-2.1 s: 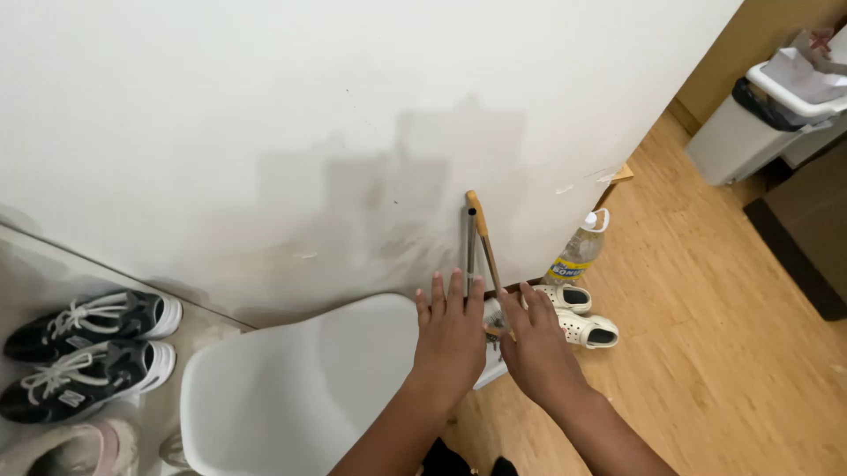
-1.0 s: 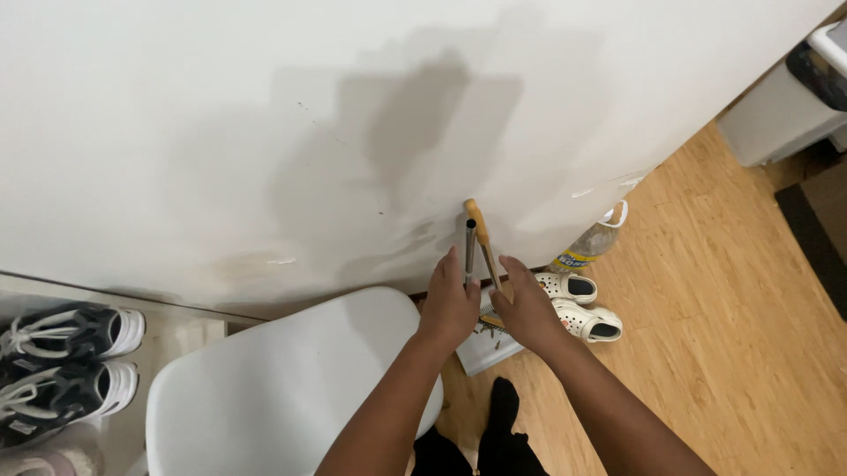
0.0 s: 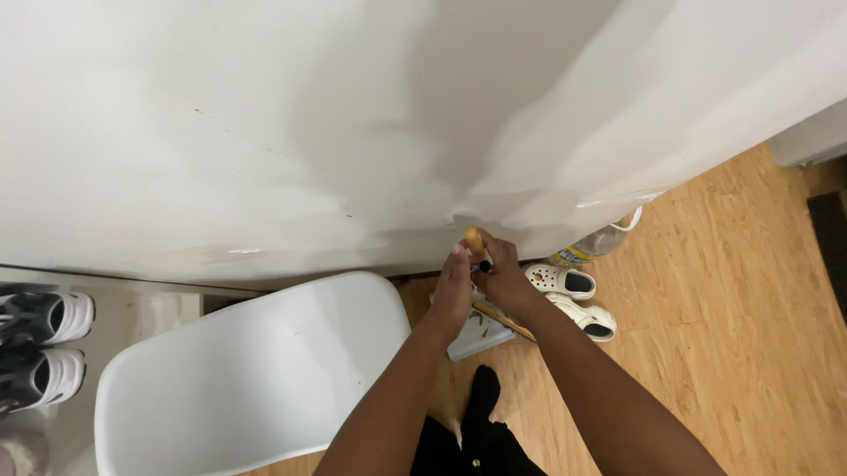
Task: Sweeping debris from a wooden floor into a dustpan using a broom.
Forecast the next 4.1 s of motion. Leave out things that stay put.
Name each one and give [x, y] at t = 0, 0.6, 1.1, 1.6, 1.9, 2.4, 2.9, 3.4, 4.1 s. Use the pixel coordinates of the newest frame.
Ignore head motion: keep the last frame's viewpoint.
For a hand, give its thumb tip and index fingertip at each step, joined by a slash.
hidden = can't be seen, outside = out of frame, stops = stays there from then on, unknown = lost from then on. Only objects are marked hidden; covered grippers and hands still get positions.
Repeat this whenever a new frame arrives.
broom with yellow grip and head: [480, 258] [499, 313] [506, 338] [533, 333] [539, 319] [576, 334] [584, 316] [478, 300] [510, 309]
white long-handled dustpan: [476, 333] [474, 317] [463, 323] [474, 308] [476, 297] [482, 305] [497, 322] [467, 314] [513, 336]
left hand: [457, 246]/[472, 241] [483, 297]/[482, 309] [455, 338]/[456, 338] [451, 316]/[453, 321] [459, 312]/[461, 317] [439, 310]/[440, 311] [437, 346]/[437, 345] [433, 344]/[438, 341] [472, 386]/[479, 385]
right hand: [474, 277]/[476, 228] [498, 296]/[486, 308] [487, 335]/[487, 339] [503, 329]/[497, 336] [523, 324]/[514, 328] [549, 325]/[531, 330] [546, 324]/[529, 319] [524, 317]/[527, 324] [543, 337]/[543, 329]

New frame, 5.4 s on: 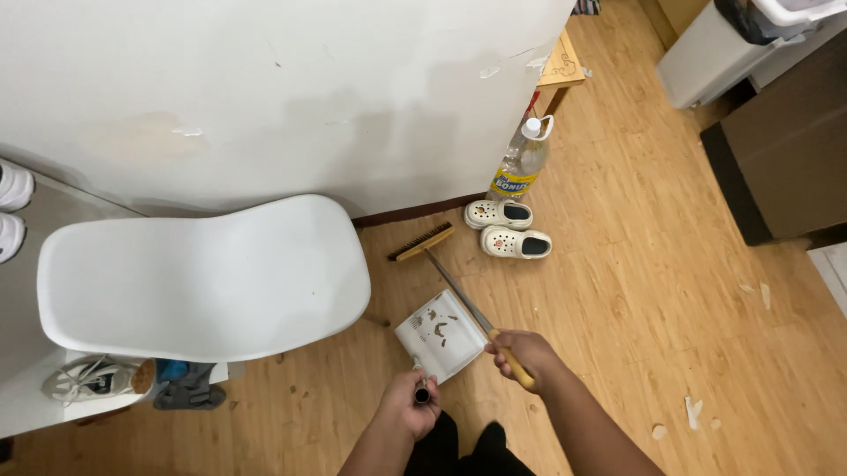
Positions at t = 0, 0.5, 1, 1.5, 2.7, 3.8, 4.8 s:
broom with yellow grip and head: [464, 300] [501, 328] [537, 348] [595, 390] [572, 457] outside outside
white long-handled dustpan: [437, 340] [454, 345] [495, 364] [500, 383] [468, 444] [469, 458] [374, 461]
left hand: [422, 368]/[426, 374] [440, 388]/[448, 389] [489, 414]/[485, 414] [481, 425]/[484, 431] outside outside outside
right hand: [499, 338]/[490, 335] [532, 367]/[526, 363] [569, 387]/[563, 387] [613, 432]/[609, 437] outside outside outside

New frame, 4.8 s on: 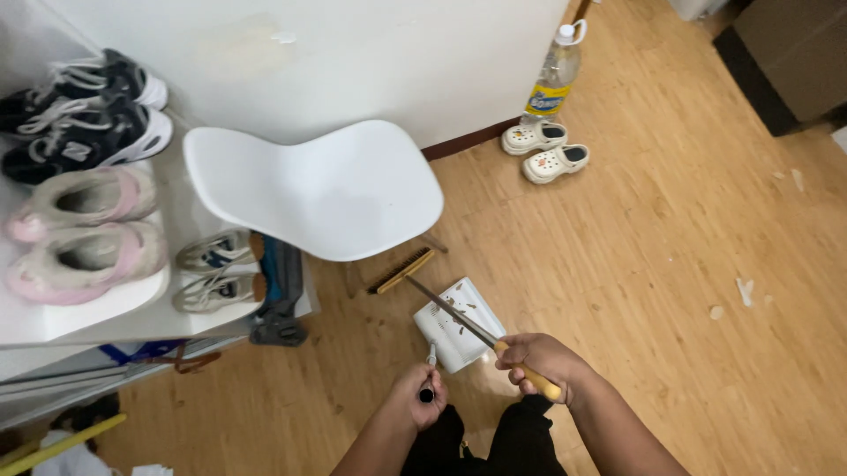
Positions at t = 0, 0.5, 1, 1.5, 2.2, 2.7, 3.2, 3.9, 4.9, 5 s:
broom with yellow grip and head: [462, 320] [427, 296] [388, 287] [436, 297] [453, 301] [471, 373] [375, 408] [361, 402] [418, 379] [419, 382]
white long-handled dustpan: [454, 332] [410, 321] [382, 308] [398, 319] [394, 337] [344, 375] [315, 406] [322, 417] [349, 404] [344, 400]
left hand: [432, 367]/[433, 371] [393, 376]/[392, 382] [361, 371]/[360, 377] [361, 371]/[361, 375] [345, 384]/[343, 390] [295, 432]/[297, 435] [261, 469]/[261, 473] outside outside outside
right hand: [505, 355]/[496, 347] [456, 349]/[458, 328] [409, 318]/[411, 307] [465, 329]/[463, 323] [485, 335]/[482, 326] [501, 419]/[499, 407] [403, 443]/[402, 441] [388, 428]/[387, 426] [441, 421]/[446, 408] [442, 425]/[444, 416]

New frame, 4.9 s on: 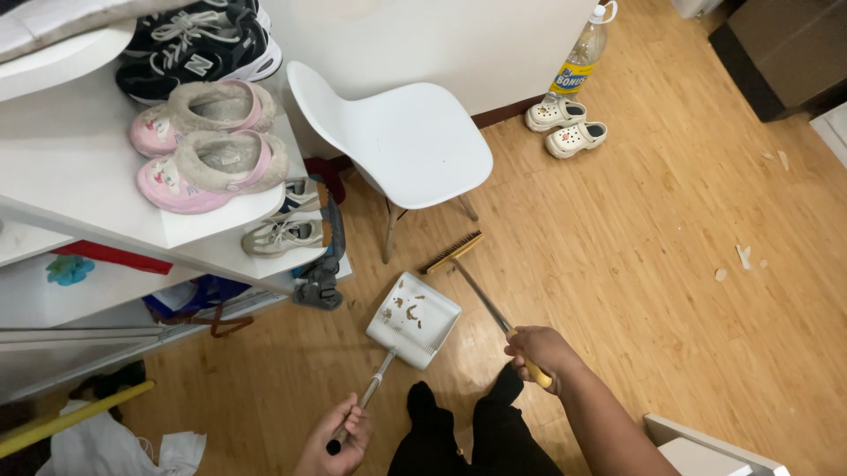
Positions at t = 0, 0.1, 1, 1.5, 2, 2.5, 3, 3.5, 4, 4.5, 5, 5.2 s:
broom with yellow grip and head: [487, 303] [489, 305] [503, 310] [433, 300] [433, 317] [559, 274] [568, 302] [520, 301] [425, 336] [480, 295] [457, 325] [405, 357]
white long-handled dustpan: [409, 327] [405, 322] [389, 313] [397, 313] [453, 316] [464, 331] [455, 274] [406, 216] [425, 191] [428, 190] [430, 176] [438, 179]
left hand: [350, 395]/[351, 404] [351, 396]/[355, 402] [339, 381]/[335, 389] [361, 375]/[358, 383] [421, 387]/[415, 396] [429, 392]/[428, 401] [375, 343]/[369, 351] [318, 295]/[313, 307] [333, 277]/[327, 291] [324, 275]/[318, 289] [337, 272]/[336, 283] [343, 271]/[342, 284]
right hand: [512, 339]/[511, 331] [513, 343]/[510, 338] [533, 357]/[528, 352] [473, 331]/[464, 327] [458, 336]/[454, 341] [578, 300]/[577, 305] [591, 367]/[588, 348] [534, 370]/[534, 348] [451, 409]/[446, 383] [483, 348]/[479, 344] [494, 382]/[489, 362] [450, 418]/[438, 411]

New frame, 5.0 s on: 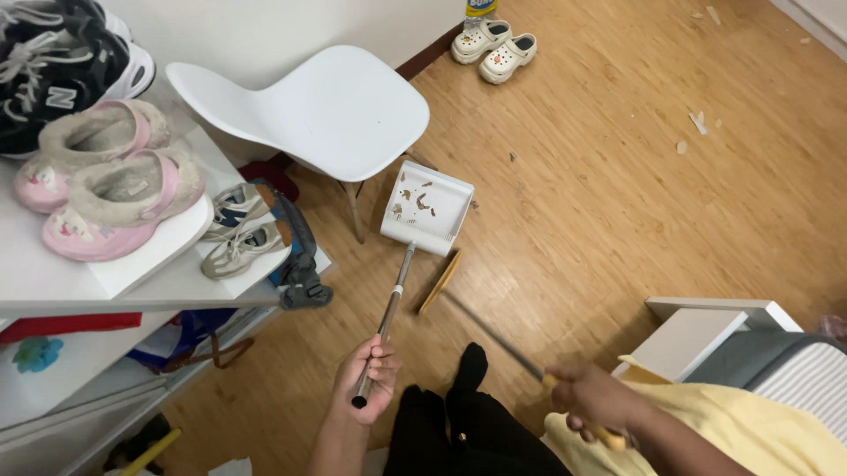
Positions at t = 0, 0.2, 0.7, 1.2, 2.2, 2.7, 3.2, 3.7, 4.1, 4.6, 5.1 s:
broom with yellow grip and head: [500, 342] [464, 389] [523, 347] [615, 275] [607, 294] [674, 313] [646, 389] [624, 437] [695, 358] [640, 280] [678, 286]
white long-handled dustpan: [423, 217] [432, 216] [454, 237] [471, 267] [487, 278] [500, 297] [513, 289] [529, 297] [540, 307] [543, 289] [570, 302]
left hand: [374, 335]/[376, 346] [379, 332]/[382, 345] [390, 349]/[389, 363] [412, 363]/[414, 374] [418, 365]/[420, 376] [421, 367]/[414, 381] [441, 376]/[444, 389] [478, 394]/[482, 410] [483, 396]/[488, 411] [476, 364]/[476, 377] [491, 356]/[491, 365]
right hand: [554, 387]/[545, 367] [525, 436]/[512, 431] [575, 395]/[563, 384] [621, 329]/[623, 314] [626, 365]/[625, 348] [661, 374]/[666, 361] [691, 465]/[680, 449] outside [709, 415]/[706, 402] [668, 358]/[664, 343] [690, 335]/[684, 328]

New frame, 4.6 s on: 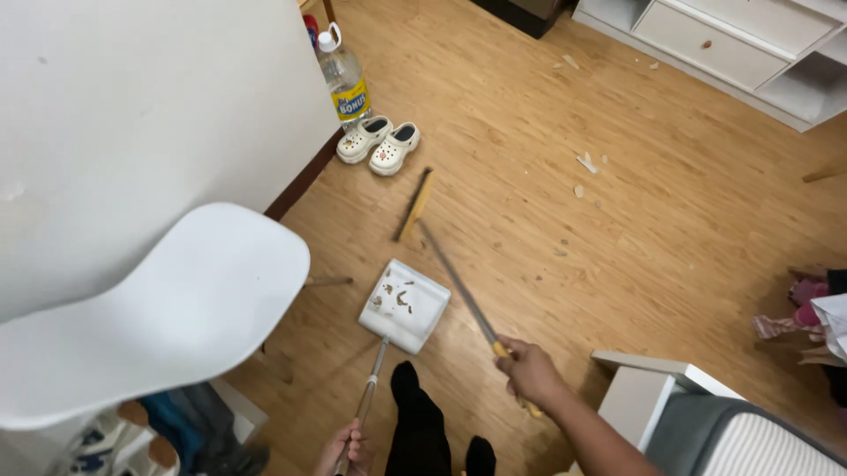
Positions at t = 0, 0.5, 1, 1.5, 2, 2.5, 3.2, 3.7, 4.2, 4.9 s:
broom with yellow grip and head: [461, 287] [509, 268] [508, 255] [600, 273] [605, 316] [625, 245] [613, 226] [634, 187] [629, 149] [577, 128]
white long-handled dustpan: [401, 312] [442, 305] [444, 296] [462, 305] [501, 259] [550, 217] [560, 159] [572, 150] [574, 129] [527, 105]
left hand: [355, 417]/[354, 434] [382, 392]/[379, 405] [389, 374]/[383, 384] [412, 376]/[404, 391] [436, 327]/[433, 337] [484, 261]/[485, 265] [498, 191]/[495, 191] [499, 186]/[499, 191] [519, 182]/[519, 185] [487, 162]/[487, 165]
right hand: [498, 359]/[500, 338] [527, 316]/[526, 307] [533, 316]/[536, 306] [601, 326]/[606, 317] [631, 375]/[626, 369] [633, 294]/[628, 292] [610, 268]/[608, 271] [629, 225]/[629, 228] [628, 201]/[632, 201] [586, 185]/[590, 185]

